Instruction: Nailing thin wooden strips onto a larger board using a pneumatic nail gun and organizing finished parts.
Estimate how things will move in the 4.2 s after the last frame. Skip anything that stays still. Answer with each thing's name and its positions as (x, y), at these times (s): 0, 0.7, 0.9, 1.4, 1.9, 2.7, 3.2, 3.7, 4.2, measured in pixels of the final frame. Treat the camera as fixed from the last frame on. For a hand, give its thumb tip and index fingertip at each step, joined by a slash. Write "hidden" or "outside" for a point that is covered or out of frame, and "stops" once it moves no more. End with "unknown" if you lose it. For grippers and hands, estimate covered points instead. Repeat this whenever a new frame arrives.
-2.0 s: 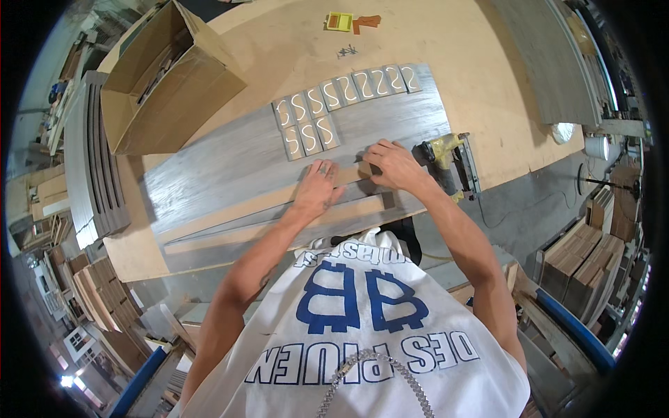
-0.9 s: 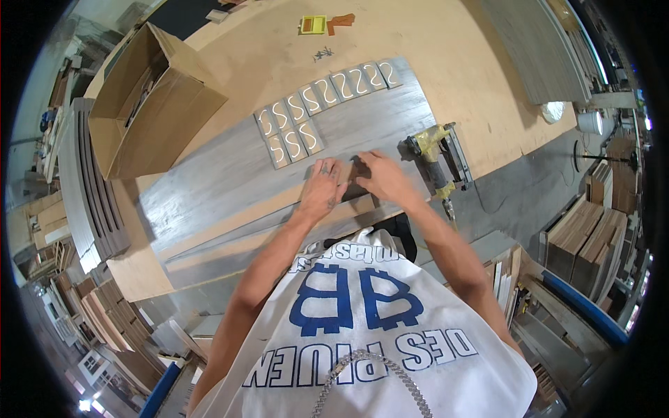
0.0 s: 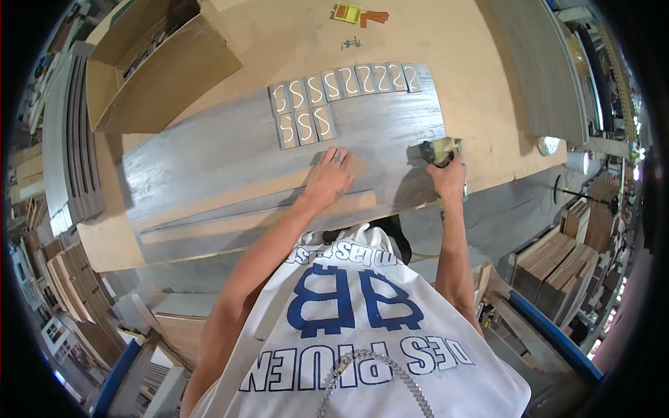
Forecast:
yellow pneumatic nail gun: (441, 154) (396, 175) (394, 175) (391, 166) (394, 174) (373, 179) (367, 169) (369, 168) (421, 142)
long thin wooden strip: (254, 191) (250, 191) (249, 192) (248, 192) (246, 196) (236, 199) stops
left hand: (352, 178)/(348, 154) (353, 178)/(352, 156) (351, 178)/(352, 156) (357, 176)/(353, 157) (342, 181)/(336, 156) (340, 185)/(336, 159) (340, 185)/(336, 159) (342, 182)/(337, 158) (257, 223)/(257, 227)
right hand: (435, 168)/(453, 159) (388, 184)/(391, 185) (386, 184)/(390, 187) (384, 176)/(389, 177) (386, 185)/(391, 189) (365, 190)/(375, 197) (361, 181)/(374, 187) (363, 180)/(375, 186) (410, 162)/(420, 142)

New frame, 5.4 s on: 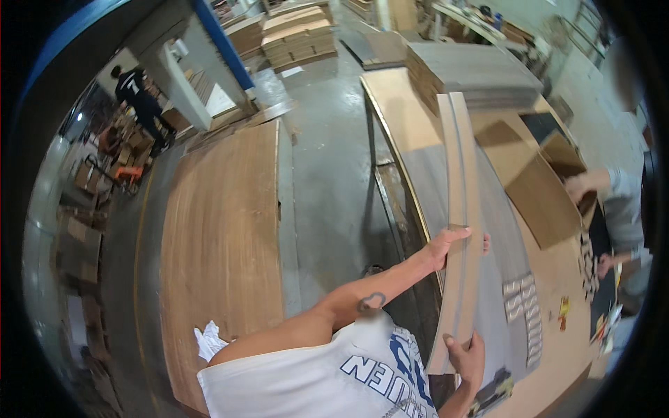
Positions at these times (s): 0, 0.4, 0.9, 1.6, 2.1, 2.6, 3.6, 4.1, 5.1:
long thin wooden strip: (471, 225) (404, 120) (395, 80) (471, 71) (478, 88) (451, 50) (459, 44) (458, 46) (447, 37)
long thin wooden strip: (455, 225) (395, 130) (391, 91) hidden hidden hidden hidden hidden hidden
left hand: (471, 230)/(484, 235) (398, 120)/(415, 125) (385, 65)/(400, 75) (471, 67)/(472, 82) (480, 99)/(473, 106) (459, 59)/(457, 64) (478, 53)/(478, 57) (470, 55)/(469, 58) (407, 60)/(421, 52)
right hand: (446, 340)/(456, 329) (420, 238)/(439, 227) (424, 170)/(433, 155) (411, 140)/(443, 142) (392, 136)/(415, 148) (394, 84)/(417, 91) (422, 49)/(438, 53) (422, 53)/(437, 58) (426, 52)/(443, 54)

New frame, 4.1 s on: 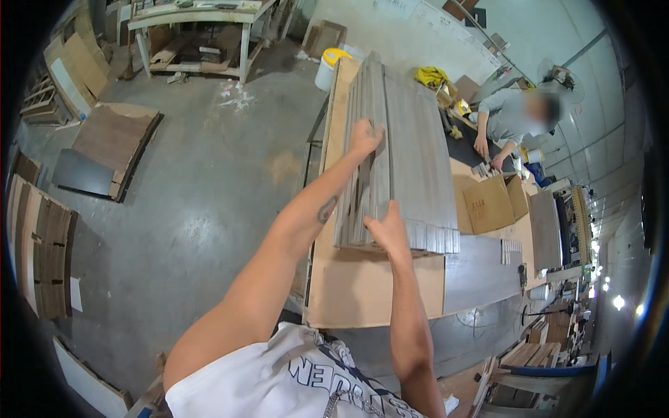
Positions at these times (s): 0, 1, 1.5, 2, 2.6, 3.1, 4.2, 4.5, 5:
long thin wooden strip: (379, 141) (382, 151) (401, 157) hidden hidden hidden hidden hidden hidden
long thin wooden strip: hidden hidden hidden hidden hidden hidden (554, 229) (554, 227) (529, 231)
long thin wooden strip: hidden hidden hidden hidden hidden hidden (556, 230) (556, 228) (531, 231)
left hand: (379, 130)/(371, 132) (355, 252)/(359, 217) (395, 333)/(396, 327) (459, 331)/(452, 330) (495, 283)/(492, 284) (492, 266)/(485, 261) (514, 282)/(509, 279) (520, 280)/(514, 277) (543, 260)/(541, 259)
right hand: (367, 218)/(389, 206) (369, 211)/(398, 194) (401, 355)/(406, 351) (442, 378)/(438, 382) (499, 317)/(497, 316) (549, 275)/(553, 273) (551, 262)/(555, 261) (550, 263)/(553, 260) (534, 300)/(538, 293)

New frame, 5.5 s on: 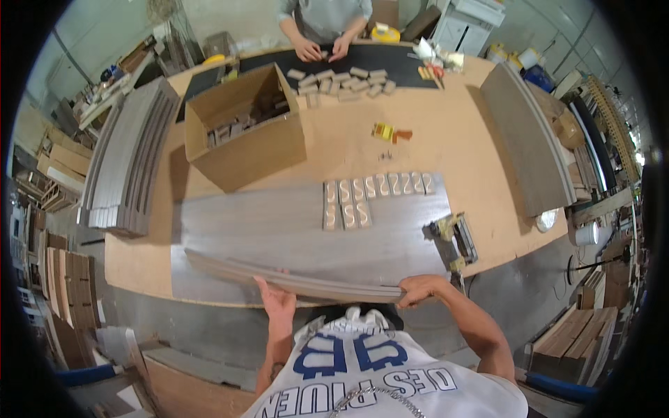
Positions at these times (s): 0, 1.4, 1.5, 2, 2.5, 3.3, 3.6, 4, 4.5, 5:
long thin wooden strip: (303, 283) (307, 271) (306, 269) (309, 267) (313, 263) (331, 257) (331, 257) (316, 266) (319, 264) (315, 258)
long thin wooden strip: (303, 292) (308, 286) (307, 286) (309, 282) (313, 277) (329, 270) (329, 270) (316, 281) (318, 277) (313, 270)
left hand: (255, 277)/(269, 268) (273, 280)/(261, 264) (246, 274)/(231, 263) (214, 270)/(204, 265) (214, 267)/(209, 265) (184, 218)/(185, 210) (210, 243)/(198, 237) (215, 266)/(205, 261) (216, 265)/(209, 264) (212, 255)/(204, 258)
right hand: (401, 306)/(399, 298) (388, 294)/(403, 268) (389, 293)/(406, 266) (402, 272)/(419, 253) (413, 262)/(424, 254) (566, 203)/(554, 201) (428, 240)/(437, 225) (416, 262)/(428, 254) (416, 256)/(427, 251) (413, 250)/(426, 245)

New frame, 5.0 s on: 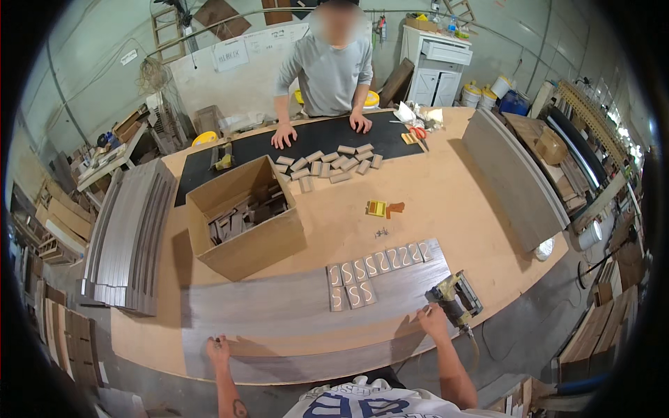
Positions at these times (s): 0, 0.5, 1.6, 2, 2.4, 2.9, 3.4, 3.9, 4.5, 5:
long thin wooden strip: (324, 346) (324, 347) (329, 345) (326, 350) (327, 350) (340, 352) (340, 345) (348, 349) (341, 348) (335, 349)
small grey block with glue: (367, 293) (367, 293) (367, 293) (367, 291) (372, 288) (429, 305) (437, 329) (422, 330) stops
left hand: (223, 336)/(214, 339) (355, 355)/(349, 335) (408, 339)/(408, 322) (404, 348)/(405, 335) (403, 346)/(404, 332) (399, 353)/(406, 336) (383, 344)/(385, 325) (395, 347)/(392, 330) stops
right hand: (418, 312)/(430, 305) (413, 319)/(422, 308) (390, 295)/(398, 277) (370, 306)/(377, 288) (374, 303)/(381, 288) (430, 320)/(437, 307) (439, 340)/(443, 326) (416, 340)/(413, 325) stops

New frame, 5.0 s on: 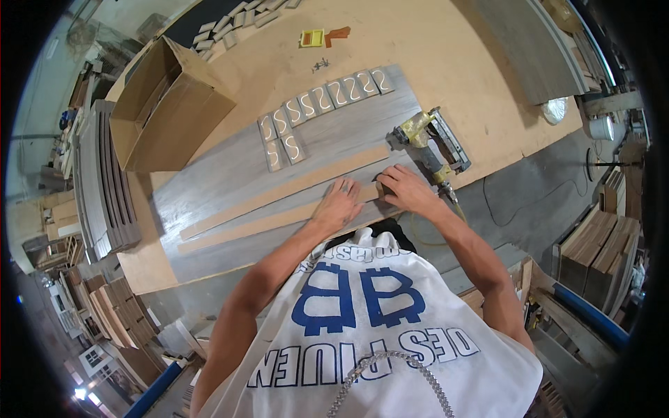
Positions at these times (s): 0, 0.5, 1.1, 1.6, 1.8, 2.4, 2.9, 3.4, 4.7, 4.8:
yellow pneumatic nail gun: (430, 140) (430, 140) (430, 140) (430, 140) (430, 140) (430, 140) (440, 166) (408, 207) (414, 208) (416, 211)
left hand: (362, 206)/(357, 185) (363, 206)/(357, 183) (366, 203)/(364, 178) (368, 203)/(367, 179) (370, 202)/(368, 180) (373, 202)/(371, 180) (378, 204)/(373, 181) (371, 204)/(375, 181) (366, 208)/(360, 186) (363, 209)/(356, 187)
right hand: (388, 199)/(381, 180) (385, 198)/(381, 183) (380, 199)/(397, 172) (382, 199)/(396, 173) (381, 201)/(396, 176) (394, 187)/(406, 166) (433, 176)/(441, 167) (405, 219)/(415, 227) (408, 223)/(418, 225) (410, 229)/(421, 230)

